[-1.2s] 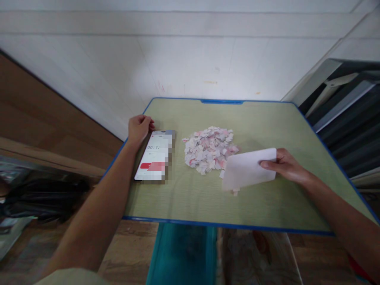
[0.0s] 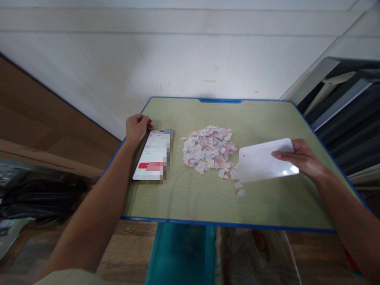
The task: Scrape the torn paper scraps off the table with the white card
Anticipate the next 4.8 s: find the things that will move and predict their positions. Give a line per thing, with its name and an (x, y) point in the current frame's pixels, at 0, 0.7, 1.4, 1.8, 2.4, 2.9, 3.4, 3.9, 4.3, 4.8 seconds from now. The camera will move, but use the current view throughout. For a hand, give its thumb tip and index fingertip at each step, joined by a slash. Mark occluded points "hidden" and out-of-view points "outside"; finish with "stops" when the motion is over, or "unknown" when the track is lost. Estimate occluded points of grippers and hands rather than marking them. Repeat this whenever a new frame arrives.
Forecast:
white plastic card: (267, 160) (263, 162) (267, 169) (259, 167) (254, 166) (263, 170) (246, 175) (239, 181) (257, 177) (269, 154)
small bunch of white paper scraps: (239, 188) (239, 188) (249, 200) (246, 197) (248, 198) (248, 200) (252, 201) (252, 201) (247, 203) (247, 203)
brown paper scrap: hidden (241, 198) (240, 199) (232, 191) (222, 189) (224, 189) (218, 198) (215, 199) stops
right hand: (270, 156)/(275, 158) (268, 160)/(271, 161) (271, 165)/(272, 165) (265, 163)/(266, 164) (260, 163)/(260, 163) (268, 168)/(270, 169) (252, 173)/(250, 171) (248, 178)/(249, 179) (261, 170)/(261, 170) (273, 149)/(279, 154)

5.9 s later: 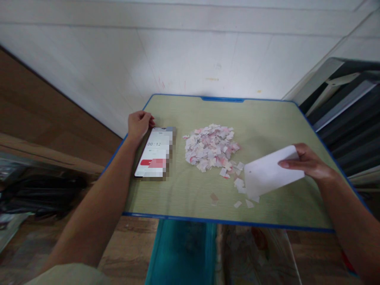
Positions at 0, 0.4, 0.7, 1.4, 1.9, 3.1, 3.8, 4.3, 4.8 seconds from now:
white plastic card: (273, 171) (274, 168) (273, 164) (272, 160) (272, 163) (272, 165) (275, 164) (280, 170) (279, 162)
right hand: (276, 166)/(280, 166) (277, 164)/(282, 164) (276, 161)/(283, 164) (275, 158)/(279, 159) (277, 160)/(280, 161) (276, 163)/(283, 164) (278, 162)/(285, 163) (283, 165)/(289, 166) (281, 157)/(287, 160)

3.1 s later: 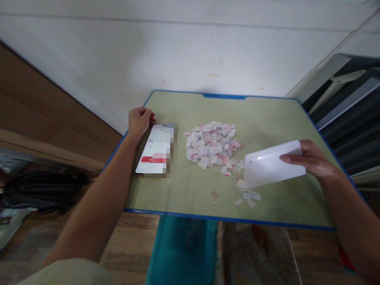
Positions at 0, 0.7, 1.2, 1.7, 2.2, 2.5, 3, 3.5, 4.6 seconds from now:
white plastic card: (275, 163) (278, 162) (283, 168) (281, 160) (283, 163) (283, 155) (280, 155) (277, 160) (275, 164)
right hand: (279, 160)/(286, 162) (281, 159)/(288, 161) (286, 163)/(292, 164) (284, 155)/(290, 158) (286, 159)/(292, 161) (287, 152)/(293, 155) (283, 152)/(290, 155) (280, 155)/(286, 157) (281, 161)/(283, 162)

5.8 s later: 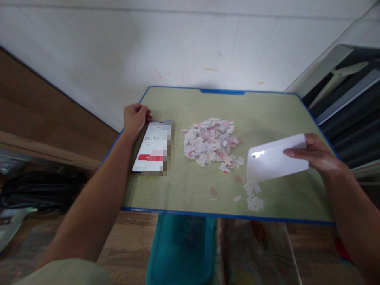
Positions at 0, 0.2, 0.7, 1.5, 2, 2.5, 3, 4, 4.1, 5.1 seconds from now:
white plastic card: (277, 158) (277, 164) (282, 152) (273, 160) (272, 160) (275, 156) (272, 156) (261, 156) (260, 158) (264, 151)
brown paper scrap: (238, 179) (238, 179) (238, 179) (238, 179) (238, 179) (238, 179) (238, 179) (234, 183) (234, 183) (229, 190)
right hand: (281, 155)/(285, 155) (280, 160)/(285, 159) (287, 149)/(294, 151) (277, 158)/(280, 158) (276, 156)/(279, 157) (278, 154)/(284, 155) (275, 155)/(278, 154) (266, 155)/(273, 157) (265, 157)/(270, 158) (269, 151)/(275, 154)

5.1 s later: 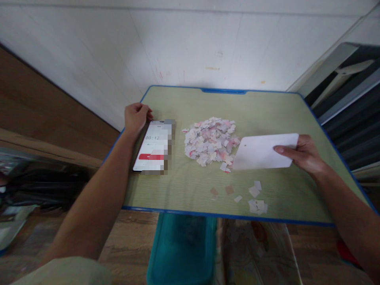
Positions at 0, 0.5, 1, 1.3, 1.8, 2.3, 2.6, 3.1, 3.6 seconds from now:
white plastic card: (266, 151) (271, 152) (263, 158) (267, 154) (257, 161) (276, 164) (285, 154) (268, 176) (281, 173)
small bunch of white paper scraps: (256, 199) (256, 199) (256, 199) (256, 199) (256, 199) (257, 202) (257, 200) (254, 217) (261, 213)
right hand: (271, 151)/(277, 154) (276, 151)/(281, 152) (268, 155)/(271, 156) (273, 151)/(277, 153) (265, 159)/(265, 158) (280, 156)/(283, 155) (292, 147)/(296, 148) (273, 168)/(273, 167) (284, 165)/(286, 163)

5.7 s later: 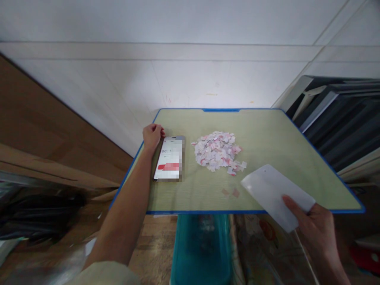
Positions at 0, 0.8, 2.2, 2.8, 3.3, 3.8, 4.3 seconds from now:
white plastic card: (277, 197) (250, 197) (231, 206) (231, 209) stops
right hand: (282, 200)/(281, 205) (254, 197)/(258, 213) (238, 203)/(237, 211) (238, 205)/(237, 211) (237, 203)/(237, 212) (238, 206)/(236, 212) (238, 208)/(236, 214)

